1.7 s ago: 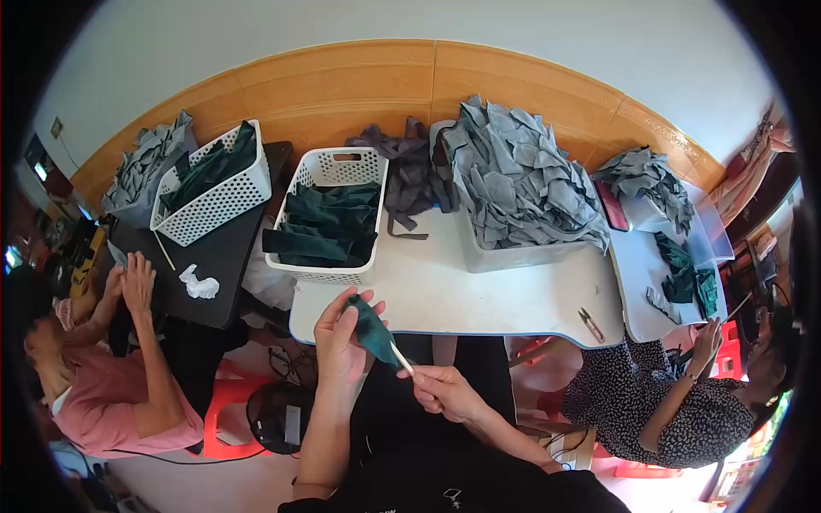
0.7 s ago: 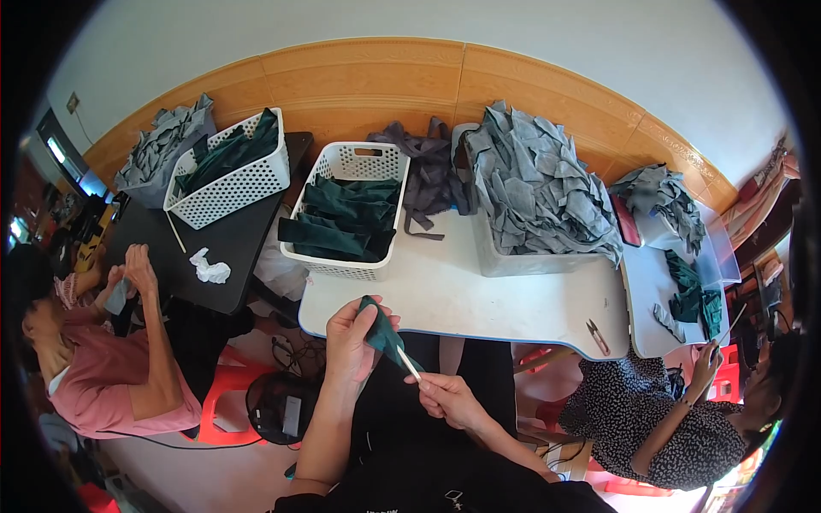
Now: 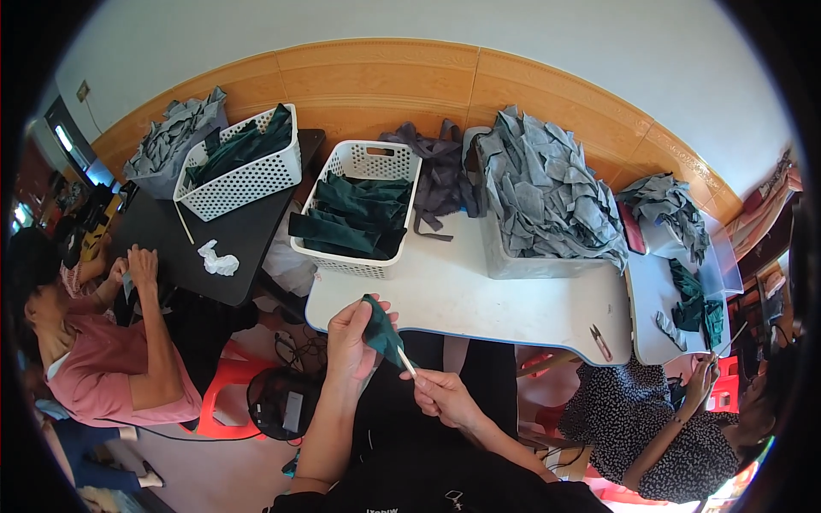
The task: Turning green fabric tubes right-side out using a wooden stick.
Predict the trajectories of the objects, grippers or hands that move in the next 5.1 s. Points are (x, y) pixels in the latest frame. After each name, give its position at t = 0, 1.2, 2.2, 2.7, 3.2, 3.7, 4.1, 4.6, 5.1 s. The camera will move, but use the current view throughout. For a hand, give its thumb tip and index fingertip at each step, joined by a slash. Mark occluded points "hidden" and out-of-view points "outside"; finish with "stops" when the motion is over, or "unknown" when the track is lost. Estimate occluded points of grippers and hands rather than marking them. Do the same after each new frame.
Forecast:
dark green fabric tube: (382, 332) (390, 333) (393, 337) (396, 329) (395, 335) (398, 333) (397, 335) (400, 331) (400, 328)
left hand: (363, 302)/(375, 296) (374, 299)/(382, 290) (376, 305)/(389, 301) (377, 298)/(391, 293) (388, 309)/(399, 307) (384, 302)/(389, 292) (388, 304)/(394, 296) (390, 302)/(400, 301) (381, 288)/(398, 288)
right hand: (419, 379)/(400, 377) (424, 381)/(406, 381) (425, 381)/(408, 381) (426, 376)/(407, 378) (424, 376)/(407, 372) (429, 373)/(416, 364) (425, 381)/(406, 379) stops

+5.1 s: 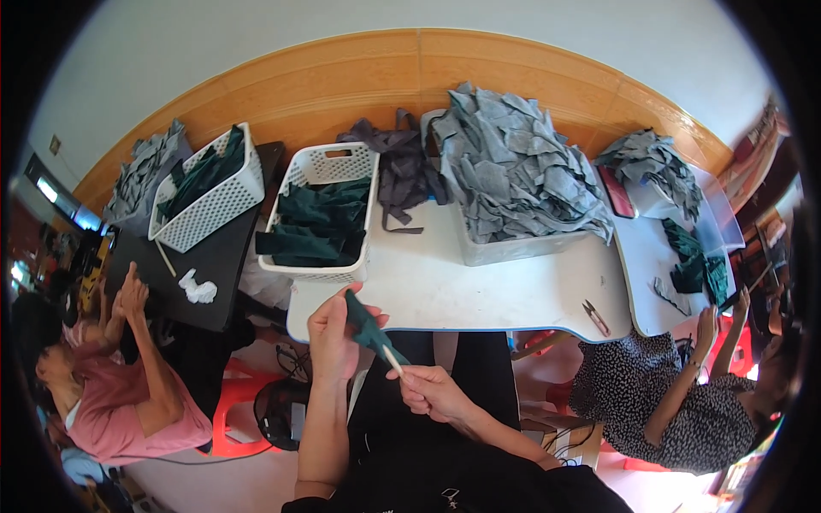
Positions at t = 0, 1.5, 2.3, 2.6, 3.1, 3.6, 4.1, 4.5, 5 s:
dark green fabric tube: (371, 333) (382, 318) (302, 249) (308, 250) stops
thin wooden stick: (389, 354) (445, 268) (443, 276) (445, 272) (467, 273) stops
green fabric tube with gray reverse: hidden hidden hidden hidden (590, 172) (586, 160) (465, 303) (444, 313) (448, 338)
left hand: (343, 297)/(362, 294) (318, 299)/(320, 295) (306, 254)/(298, 238) (322, 273)/(316, 254) (429, 387)/(434, 380) (428, 380)/(434, 372) (442, 295)/(465, 295) (430, 308)/(443, 318) (438, 336)/(436, 334)
right hand: (406, 375)/(388, 376) (432, 322)/(426, 334) (465, 310)/(464, 302) (471, 296)/(473, 282) (580, 192)/(586, 182) (593, 155)/(592, 153) (496, 317)/(488, 311) (447, 337)/(456, 316) (450, 338)/(448, 339)

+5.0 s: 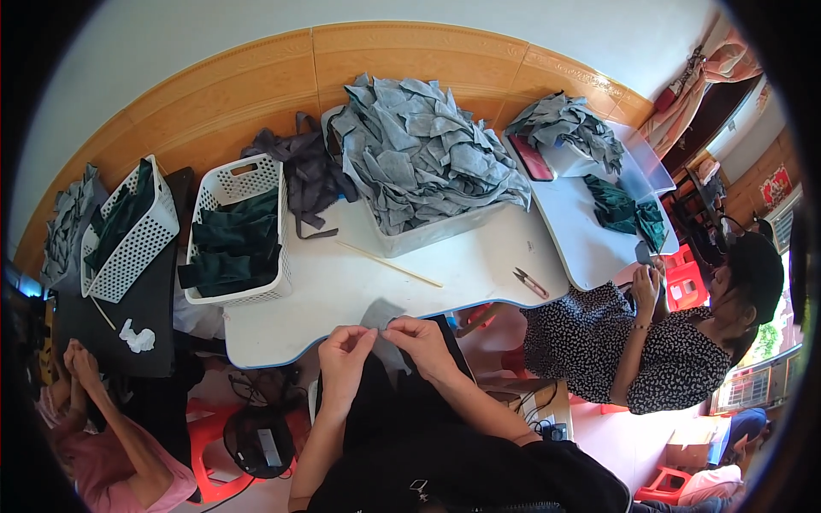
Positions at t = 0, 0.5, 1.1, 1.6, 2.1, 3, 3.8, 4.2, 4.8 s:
green fabric tube with gray reverse: (384, 333) (385, 335) (376, 342) (381, 344) (394, 357) (374, 358) (382, 363) (374, 354) (405, 345)
left hand: (372, 334)/(370, 332) (383, 339)/(379, 341) (373, 337)/(376, 330) (374, 336)/(376, 329) (396, 351)/(398, 348) (370, 342)/(372, 346) (369, 355)/(370, 348) (347, 332)/(349, 329) (390, 357)/(389, 345)
right hand: (386, 333)/(383, 334) (389, 334)/(391, 331) (383, 344)/(378, 336) (387, 345)/(380, 333) (390, 346)/(380, 332) (378, 355)/(382, 362) (414, 337)/(401, 360) (395, 356)/(386, 333) (413, 319)/(392, 306)

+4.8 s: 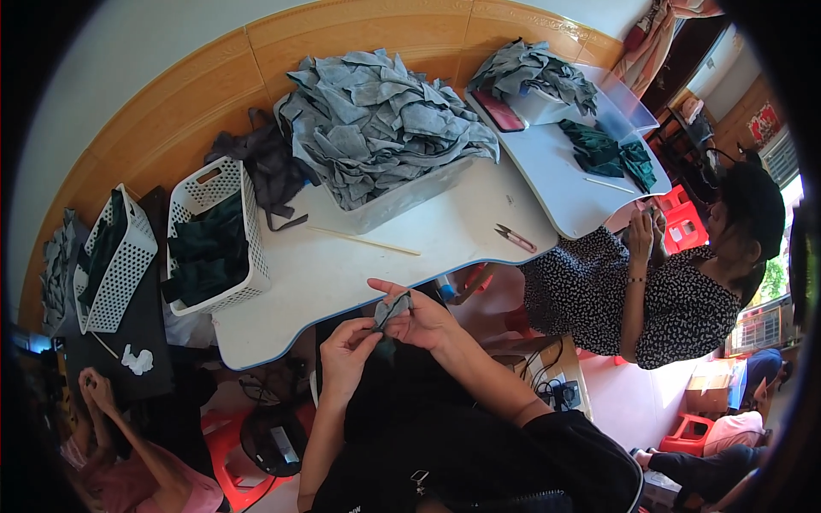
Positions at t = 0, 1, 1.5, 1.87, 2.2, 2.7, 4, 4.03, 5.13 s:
green fabric tube with gray reverse: (389, 321) (369, 323) (371, 326) (372, 329) (375, 329) (373, 312) (374, 346) (377, 347) (330, 250)
left hand: (376, 335)/(372, 323) (376, 335)/(378, 334) (367, 325)/(370, 317) (374, 330)/(377, 326) (370, 321)/(380, 323) (370, 318)/(390, 317) (348, 336)/(345, 330) (357, 336)/(355, 331) (348, 346)/(347, 333)
right hand: (392, 293)/(370, 283) (383, 326)/(381, 317) (379, 330)/(381, 323) (378, 331)/(374, 318) (383, 326)/(375, 316) (382, 314)/(375, 302) (389, 346)/(376, 329) (384, 358)/(369, 338) (394, 53)/(396, 48)

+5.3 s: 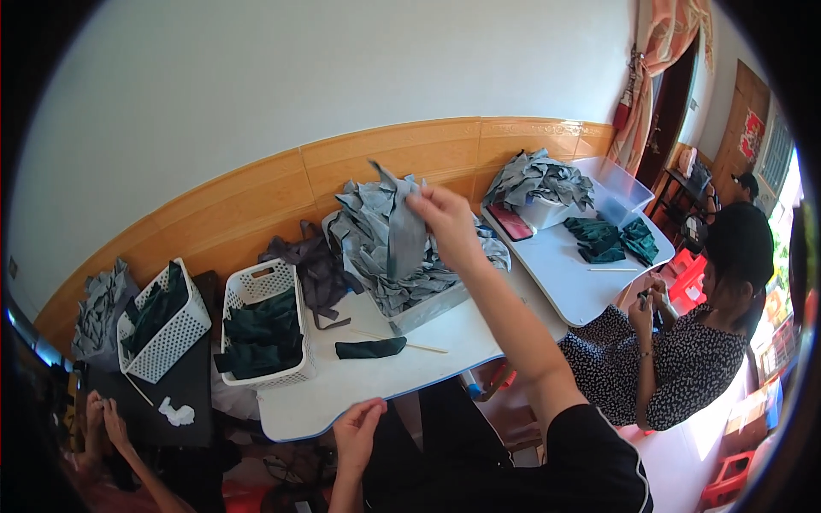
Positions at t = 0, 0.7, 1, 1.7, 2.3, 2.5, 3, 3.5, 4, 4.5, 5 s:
green fabric tube with gray reverse: (405, 224) (364, 387) (376, 394) (387, 397) (398, 394) (390, 401) (400, 404) (396, 404) (397, 395) (398, 416) (392, 427)
left hand: (377, 409)/(377, 396) (374, 395)/(371, 382) (351, 393)/(353, 389) (362, 404)/(358, 401) (387, 409)/(390, 414) (395, 410)/(398, 413) (399, 407)/(404, 406) (396, 403)/(405, 403) (395, 402)/(406, 407) (396, 401)/(400, 412) (385, 413)/(380, 398)
right hand: (412, 202)/(404, 204) (370, 389)/(366, 377) (381, 383)/(371, 385) (388, 403)/(390, 406) (399, 408)/(404, 404) (399, 403)/(398, 397) (404, 403)/(398, 393) (404, 405)/(397, 395) (406, 397)/(399, 386) (402, 417)/(400, 420) (423, 395)/(401, 414)

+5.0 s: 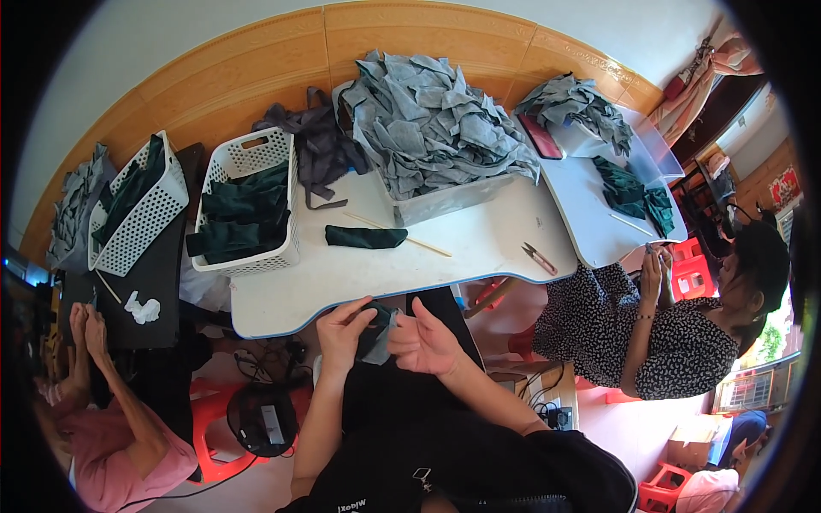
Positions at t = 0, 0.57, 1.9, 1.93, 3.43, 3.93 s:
green fabric tube with gray reverse: (378, 333) (384, 311) (369, 319) (368, 315) (378, 300) (373, 328)
left hand: (372, 316)/(369, 297) (344, 302)/(340, 290) (364, 313)/(367, 308) (363, 312)/(367, 308) (377, 307)/(378, 311) (359, 298)/(352, 305)
right hand: (419, 301)/(392, 320) (417, 305)/(407, 280) (382, 309)/(371, 301) (382, 311)/(370, 302) (388, 309)/(380, 293) (375, 336)/(375, 327)

